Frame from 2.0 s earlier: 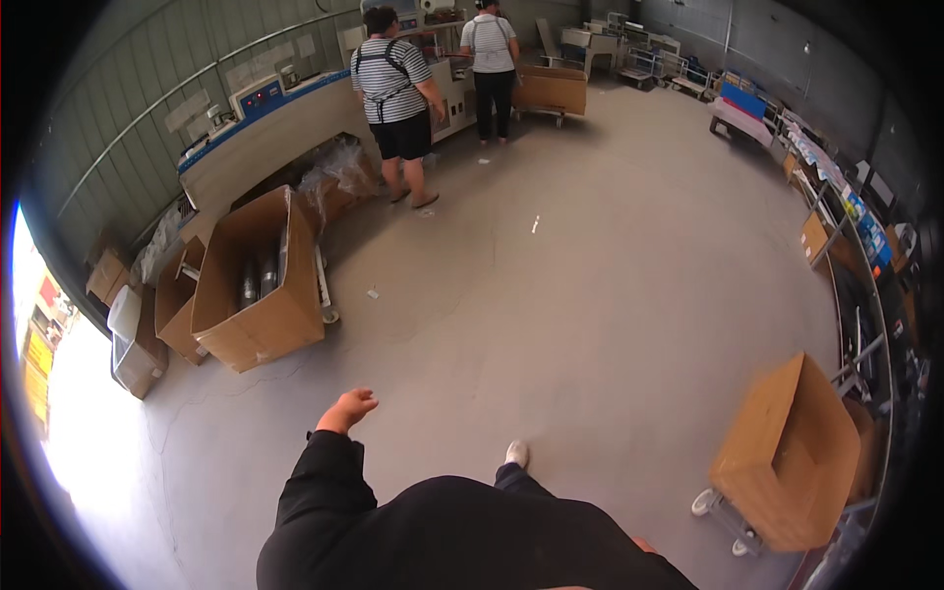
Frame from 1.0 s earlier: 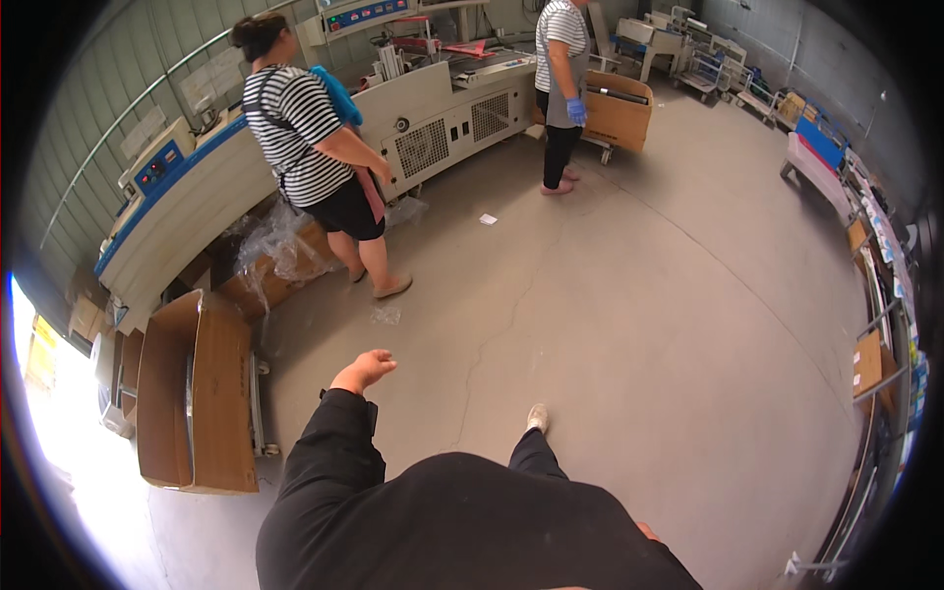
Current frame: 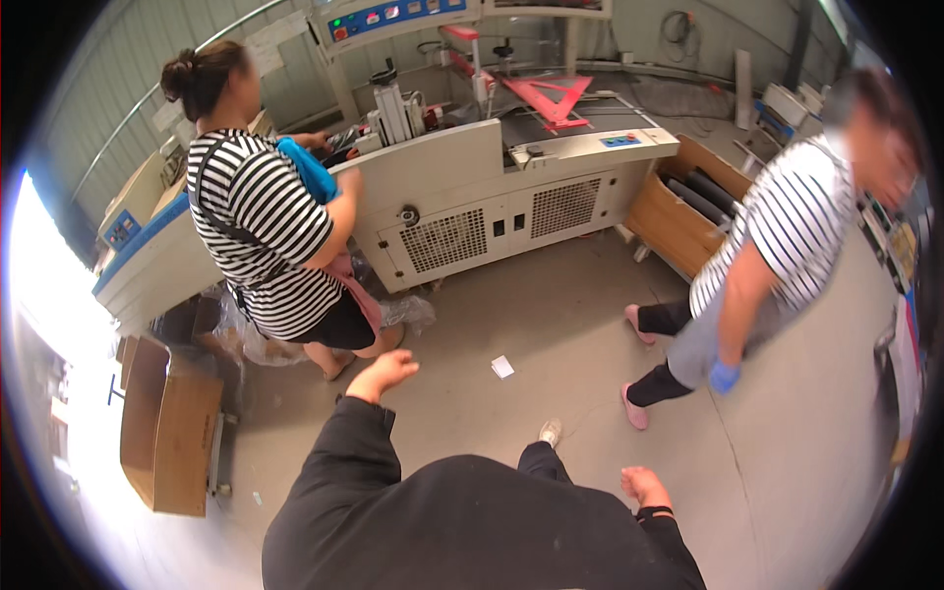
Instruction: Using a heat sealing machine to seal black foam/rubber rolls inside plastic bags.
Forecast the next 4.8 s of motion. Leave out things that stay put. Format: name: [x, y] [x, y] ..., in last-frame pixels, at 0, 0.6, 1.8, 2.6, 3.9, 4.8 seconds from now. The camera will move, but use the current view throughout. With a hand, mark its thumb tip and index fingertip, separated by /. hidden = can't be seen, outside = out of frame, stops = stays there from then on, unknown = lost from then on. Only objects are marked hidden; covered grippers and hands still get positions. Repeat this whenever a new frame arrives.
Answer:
clear plastic film: hidden [513, 113] [513, 113] [513, 113] [513, 113] [548, 103]
left hand: [417, 371]/[409, 359] [503, 240]/[496, 234] [486, 261]/[480, 264] [478, 229]/[475, 234] [525, 42]/[519, 41] [570, 84]/[570, 95]
right hand: [621, 470]/[620, 474] [624, 292]/[626, 295] [615, 167]/[611, 154] [611, 172]/[605, 160] [618, 81]/[615, 82] [568, 98]/[564, 94]

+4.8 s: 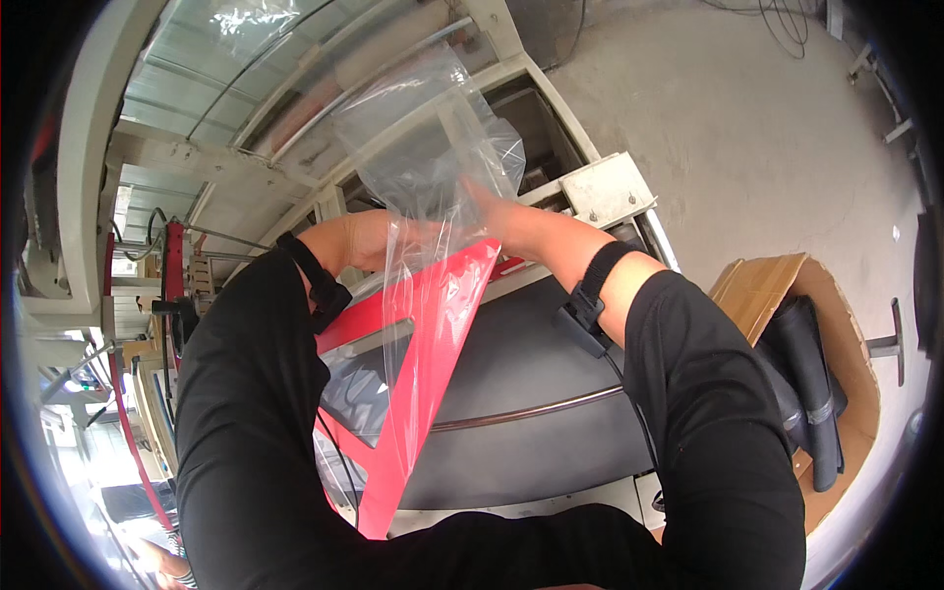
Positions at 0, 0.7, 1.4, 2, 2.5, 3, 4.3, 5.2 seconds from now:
clear plastic film: [431, 214] [420, 237] [435, 231] [437, 229] [437, 237] [422, 236] [402, 242] [408, 239]
left hand: [438, 233]/[459, 238] [443, 273]/[446, 271] [478, 231]/[482, 251] [486, 245]/[484, 268] [431, 269]/[429, 272] [427, 265]/[425, 267] [384, 272]/[384, 272] [383, 269]/[384, 269]
right hand: [458, 246]/[458, 193] [506, 265]/[502, 256] [522, 238]/[500, 227] [518, 251]/[507, 249] [513, 259]/[508, 261] [513, 268]/[497, 271] [525, 263]/[529, 250] [526, 250]/[487, 248]

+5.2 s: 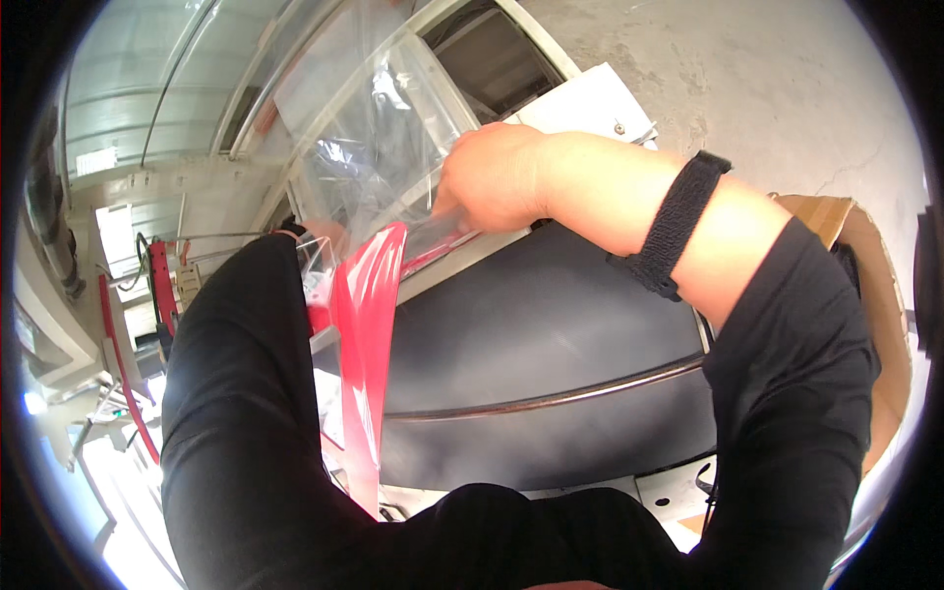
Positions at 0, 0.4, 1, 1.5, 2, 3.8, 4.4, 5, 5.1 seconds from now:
clear plastic film: [381, 199] [390, 221] [348, 299] [348, 299] [385, 261] [386, 301] [443, 233] [402, 260] [385, 288]
left hand: [344, 243]/[351, 240] [281, 246]/[293, 217] [295, 561]/[288, 543] [352, 466]/[354, 451] [350, 382]/[361, 376] [363, 417]/[357, 412] [362, 387]/[366, 383] [366, 376]/[374, 368] [347, 401]/[353, 393]
right hand: [489, 208]/[443, 209] [524, 181]/[483, 178] [624, 266]/[566, 198] [631, 491]/[634, 456] [543, 534]/[538, 521] [532, 517]/[524, 498] [541, 521]/[524, 502] [555, 519]/[542, 498] [544, 519]/[532, 499]

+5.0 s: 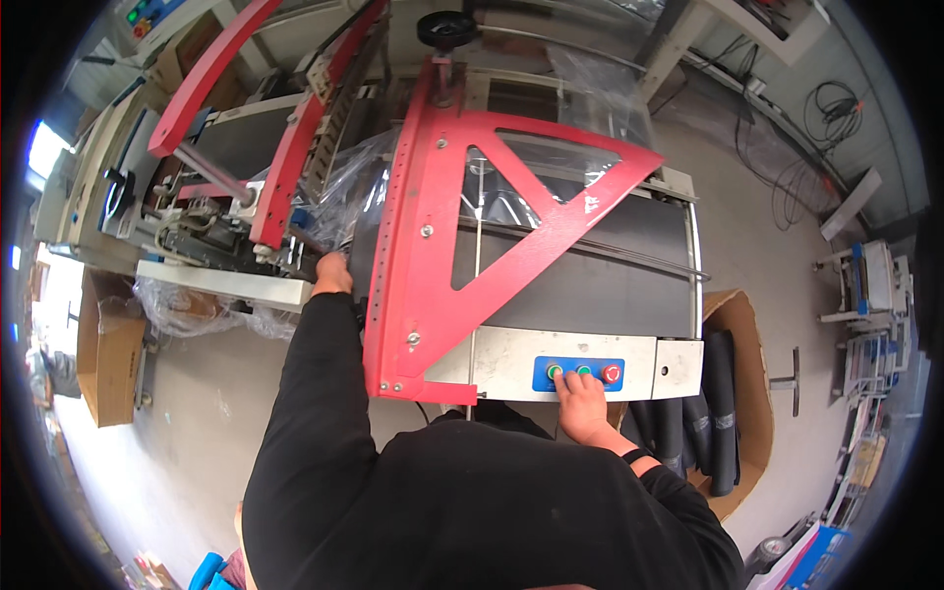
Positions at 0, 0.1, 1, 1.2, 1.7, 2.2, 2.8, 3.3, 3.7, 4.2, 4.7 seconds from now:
left hand: [358, 246]/[367, 246] [330, 252]/[338, 250] [347, 246]/[353, 249] [358, 232]/[367, 238] [330, 258]/[335, 255] [327, 251]/[332, 251] [326, 249]/[332, 247] [351, 248]/[355, 248] [346, 244]/[352, 243] [353, 208]/[373, 223] [369, 230]/[377, 238]

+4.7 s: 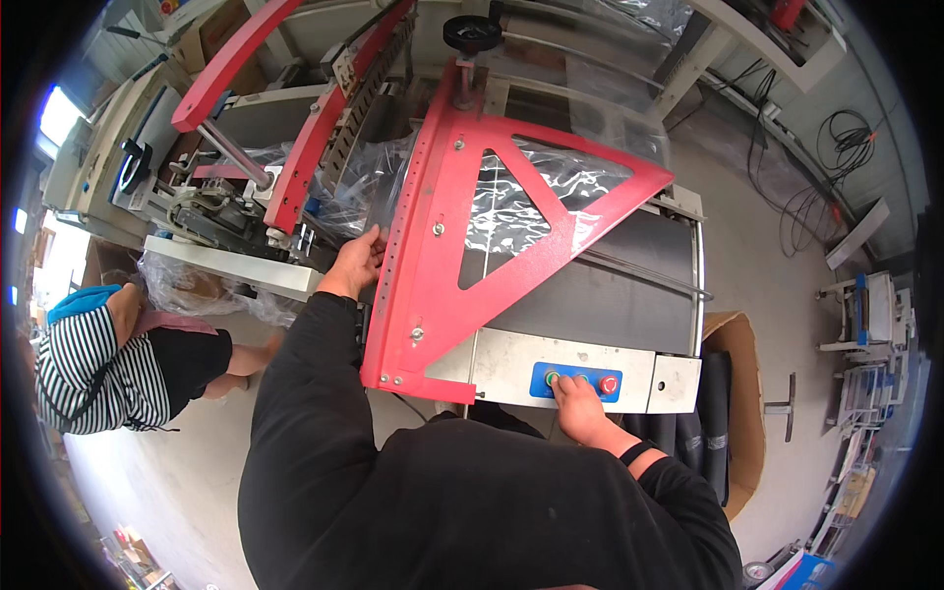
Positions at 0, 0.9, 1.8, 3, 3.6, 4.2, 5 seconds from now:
clear plastic film: [509, 192] [512, 188] [507, 190] [563, 157] [560, 168] [573, 166] [514, 175]
left hand: [377, 227]/[385, 235] [360, 224]/[368, 229] [346, 244]/[350, 246] [554, 147]/[542, 146] [520, 170]/[511, 174] [534, 121]/[528, 118] [369, 271]/[355, 268]
right hand: [562, 398]/[557, 383] [561, 407]/[554, 384] [560, 408]/[554, 384] [639, 198]/[648, 188] [646, 203]/[643, 202] [658, 208]/[660, 191] [568, 375]/[568, 352]

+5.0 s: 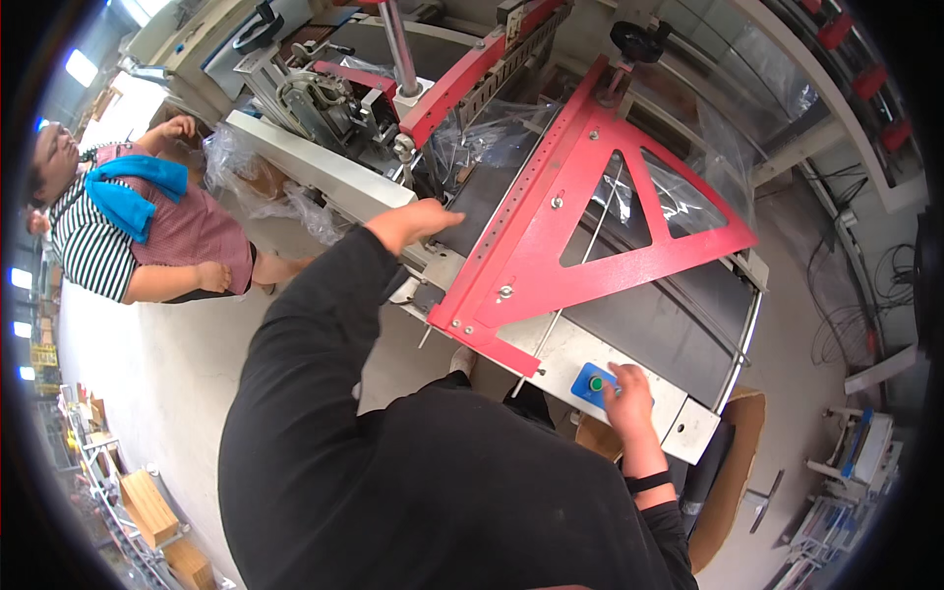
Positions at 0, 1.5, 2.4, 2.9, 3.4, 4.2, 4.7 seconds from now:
clear plastic film: [627, 184] [621, 204] stops
left hand: [462, 220]/[445, 213] [451, 175]/[457, 184] [456, 183]/[458, 191] [459, 172]/[444, 186] [490, 174]/[493, 188] [454, 162]/[461, 174] [465, 180]/[467, 185]
right hand: [609, 385]/[617, 365] [587, 416]/[595, 393] stops

